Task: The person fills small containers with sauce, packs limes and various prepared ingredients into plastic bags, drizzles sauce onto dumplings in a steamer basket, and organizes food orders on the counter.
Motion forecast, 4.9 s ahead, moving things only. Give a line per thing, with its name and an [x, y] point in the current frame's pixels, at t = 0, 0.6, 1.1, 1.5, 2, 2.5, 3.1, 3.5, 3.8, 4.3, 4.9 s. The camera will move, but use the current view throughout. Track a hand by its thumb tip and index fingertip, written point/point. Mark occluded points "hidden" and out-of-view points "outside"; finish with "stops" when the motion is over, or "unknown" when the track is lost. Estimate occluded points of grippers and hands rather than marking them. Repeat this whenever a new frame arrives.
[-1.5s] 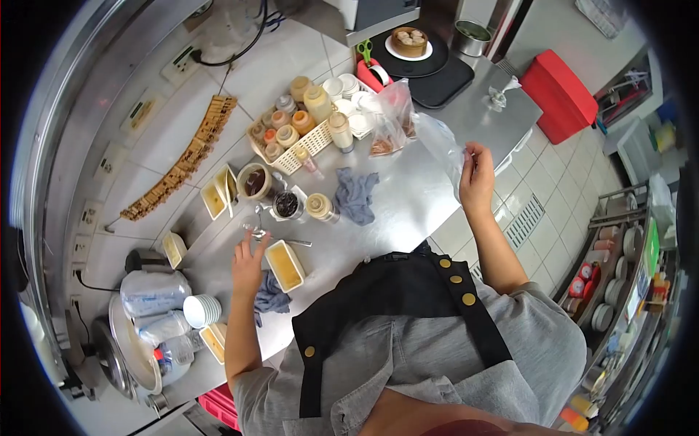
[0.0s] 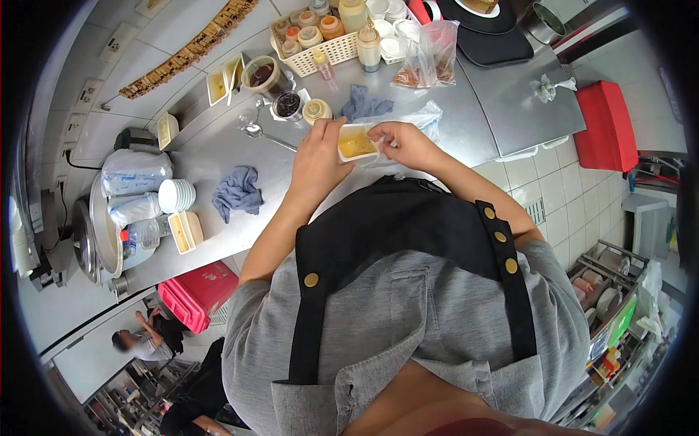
white rectangular tub with yellow residue: [356, 143] [364, 129] [346, 103] [334, 123] [343, 127] [326, 122] [306, 132] [259, 130] [231, 151] [156, 244] [175, 234]
small clear plastic bag: [417, 124] [388, 143] [376, 144] [368, 156] [370, 162] [356, 155] [350, 157] [413, 84] [472, 48] [458, 46] [455, 51]
left hand: [350, 162]/[343, 120] [372, 151]/[347, 97] [351, 133]/[332, 86] [334, 152]/[329, 98] [343, 154]/[343, 99] [327, 147]/[327, 94] [304, 158]/[282, 114] [259, 158]/[246, 123] [219, 177]/[218, 143] [160, 249]/[157, 258] [172, 228]/[153, 249]
right hand: [381, 152]/[374, 137] [383, 158]/[375, 112] [381, 134]/[380, 110] [388, 149]/[355, 133] [380, 152]/[360, 148] [373, 141]/[362, 137] [362, 140]/[364, 138] [444, 84]/[448, 78] [491, 47]/[495, 42] [471, 50]/[478, 19] [457, 43]/[478, 19]

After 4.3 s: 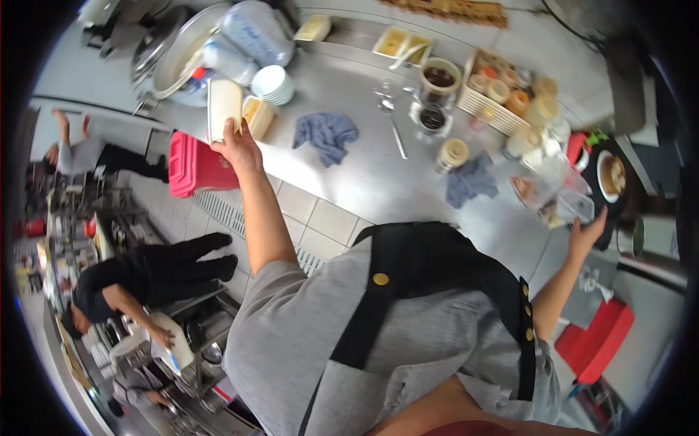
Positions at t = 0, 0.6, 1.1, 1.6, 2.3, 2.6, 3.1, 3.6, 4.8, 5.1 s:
white rectangular tub with yellow residue: [225, 110] [245, 115] stops
white rectangular tub of minced garlic: [312, 28] [312, 28] [315, 26] [327, 24] [377, 143] [377, 143] [377, 143] [377, 143] [395, 162] [451, 207]
small clear plastic bag: hidden hidden hidden hidden hidden hidden [208, 42] [313, 26] [496, 225] [493, 227]
left hand: [230, 121]/[217, 123] [250, 110]/[217, 110] [310, 33]/[309, 34] [317, 40]/[313, 38] [346, 48]/[339, 46] [280, 8]/[274, 1] [201, 50]/[202, 44] outside [390, 180]/[380, 148] [438, 220]/[439, 180]
right hand: [579, 218]/[604, 206] [579, 208]/[606, 211] [581, 222]/[607, 226] [568, 196]/[598, 198] [569, 183]/[594, 176] [578, 185]/[602, 182] [571, 155]/[596, 149] [459, 144]/[454, 135] [496, 224]/[497, 223] [477, 222]/[479, 221]

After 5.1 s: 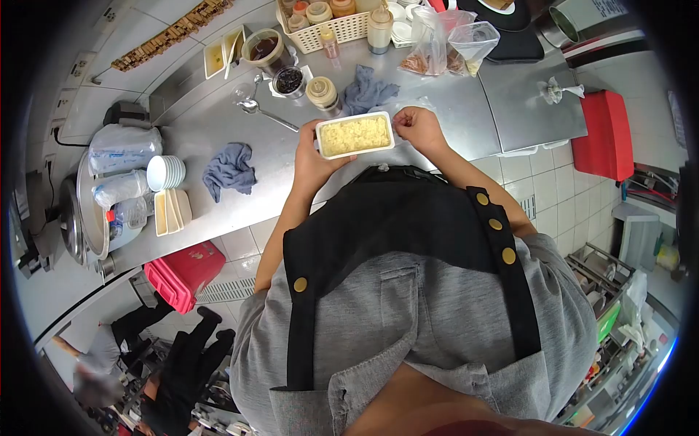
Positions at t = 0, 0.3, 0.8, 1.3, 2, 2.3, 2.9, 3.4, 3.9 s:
white rectangular tub of minced garlic: [354, 135] [353, 134] [364, 138] [366, 129] [348, 118] [344, 116] [327, 124] [321, 123] [318, 115]
small clear plastic bag: [413, 118] [399, 145] [416, 121] [407, 113] [374, 132] [369, 135] [362, 146] stops
left hand: [353, 156]/[323, 124] [352, 152]/[326, 121] [360, 157]/[339, 125] [364, 148]/[342, 116] [351, 139]/[326, 106] [343, 137]/[320, 105] [335, 146]/[315, 105] [333, 151]/[319, 107] [327, 142]/[314, 95]
right hand: [395, 126]/[396, 124] [388, 139]/[386, 133] [392, 150]/[376, 123] [391, 146]/[368, 108] [362, 142]/[362, 106] [358, 144]/[359, 107] [360, 135]/[354, 130] [343, 135]/[339, 131] [345, 131]/[342, 128]

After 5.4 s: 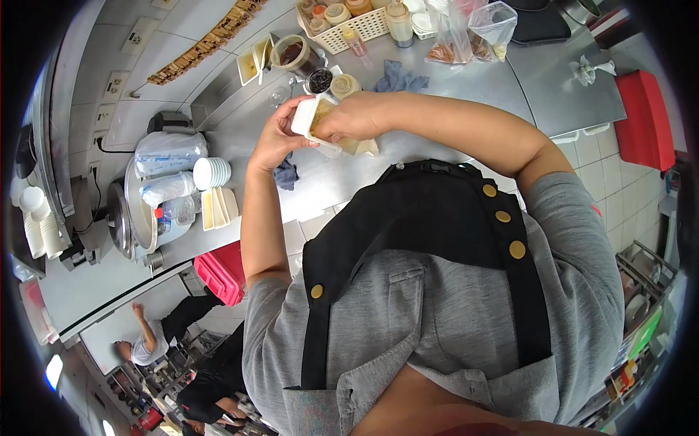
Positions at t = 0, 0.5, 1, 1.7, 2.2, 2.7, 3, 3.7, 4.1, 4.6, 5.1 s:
small clear plastic bag: [357, 145] [355, 147] [353, 153] [345, 145] [338, 151] [346, 154] [337, 152] [335, 148] [343, 150] stops
left hand: [318, 147]/[313, 99] [312, 143]/[310, 102] [303, 150]/[303, 107] [305, 147]/[304, 105] [300, 150]/[301, 106] [301, 151]/[304, 108] [299, 149]/[295, 108] [309, 149]/[312, 105] [313, 152]/[312, 107] [310, 152]/[306, 108] [302, 156]/[302, 115]
right hand: [338, 142]/[336, 139] [345, 131]/[340, 130] [337, 139]/[332, 140] [338, 136]/[336, 136] [333, 142]/[331, 142] [348, 148]/[342, 150] [342, 139]/[333, 138] [346, 147]/[342, 148] [348, 140]/[335, 141] stops

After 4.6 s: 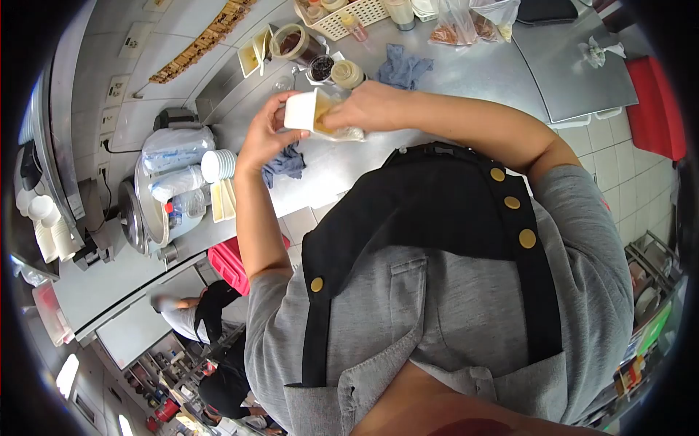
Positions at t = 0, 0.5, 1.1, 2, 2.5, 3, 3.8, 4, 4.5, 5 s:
white rectangular tub of minced garlic: [308, 112] [310, 123] [308, 123] [315, 117] [306, 117] [293, 115] [208, 163] [190, 205] [213, 203] [213, 203]
small clear plastic bag: [347, 133] [348, 137] [334, 146] [342, 135] [338, 128] [335, 125] [300, 123] [299, 122] [304, 117] [316, 117]
left hand: [310, 140]/[304, 97] [303, 145]/[301, 104] [302, 141]/[303, 100] [312, 137]/[312, 96] [304, 135]/[295, 98] [293, 139]/[278, 103] [218, 177]/[205, 172] [201, 208]/[191, 216] [237, 169]/[222, 173] [296, 121]/[290, 105]
right hand: [351, 125]/[342, 127] [353, 124]/[348, 127] [344, 134]/[336, 137] [349, 124]/[337, 129] [341, 115]/[325, 119] [340, 109]/[328, 114] [329, 110]/[321, 112] [332, 107]/[321, 110] [336, 102]/[329, 105] [312, 108]/[283, 105]

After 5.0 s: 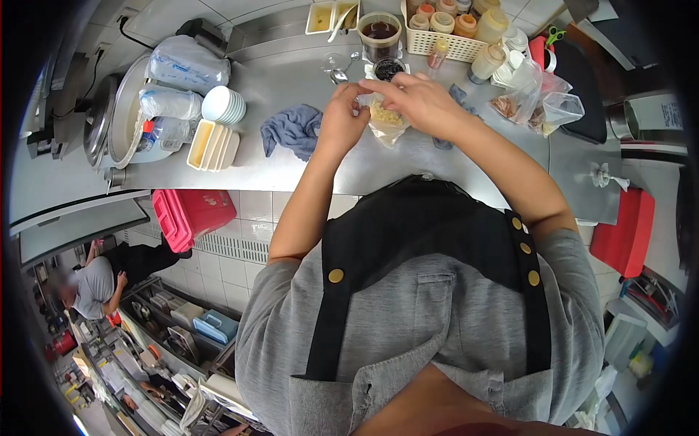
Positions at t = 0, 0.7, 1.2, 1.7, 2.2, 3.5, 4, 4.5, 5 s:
white rectangular tub with yellow interior: [320, 17] [320, 17] [320, 17] [320, 17] [320, 17] [306, 13] [246, 92] [197, 152] [197, 152]
small clear plastic bag: [386, 118] [382, 122] [500, 145] [555, 132] stops
crumpled blue-gray cloth: [292, 131] [292, 131] [292, 131] [292, 131] [302, 135] [325, 118] stops
left hand: [366, 110]/[368, 92] [355, 111]/[368, 100] [397, 118]/[403, 101] [319, 123]/[320, 112] [316, 133]/[310, 123] [290, 28]/[287, 27] [222, 109]/[219, 105] [195, 107]/[188, 110] [333, 16]/[333, 16]
right hand: [394, 109]/[372, 89] [396, 122]/[392, 111] [525, 143]/[525, 138] [574, 134]/[578, 128] [438, 136]/[432, 126] [454, 98]/[438, 83] [459, 105]/[456, 76] [489, 100]/[486, 82] [526, 114]/[526, 102]

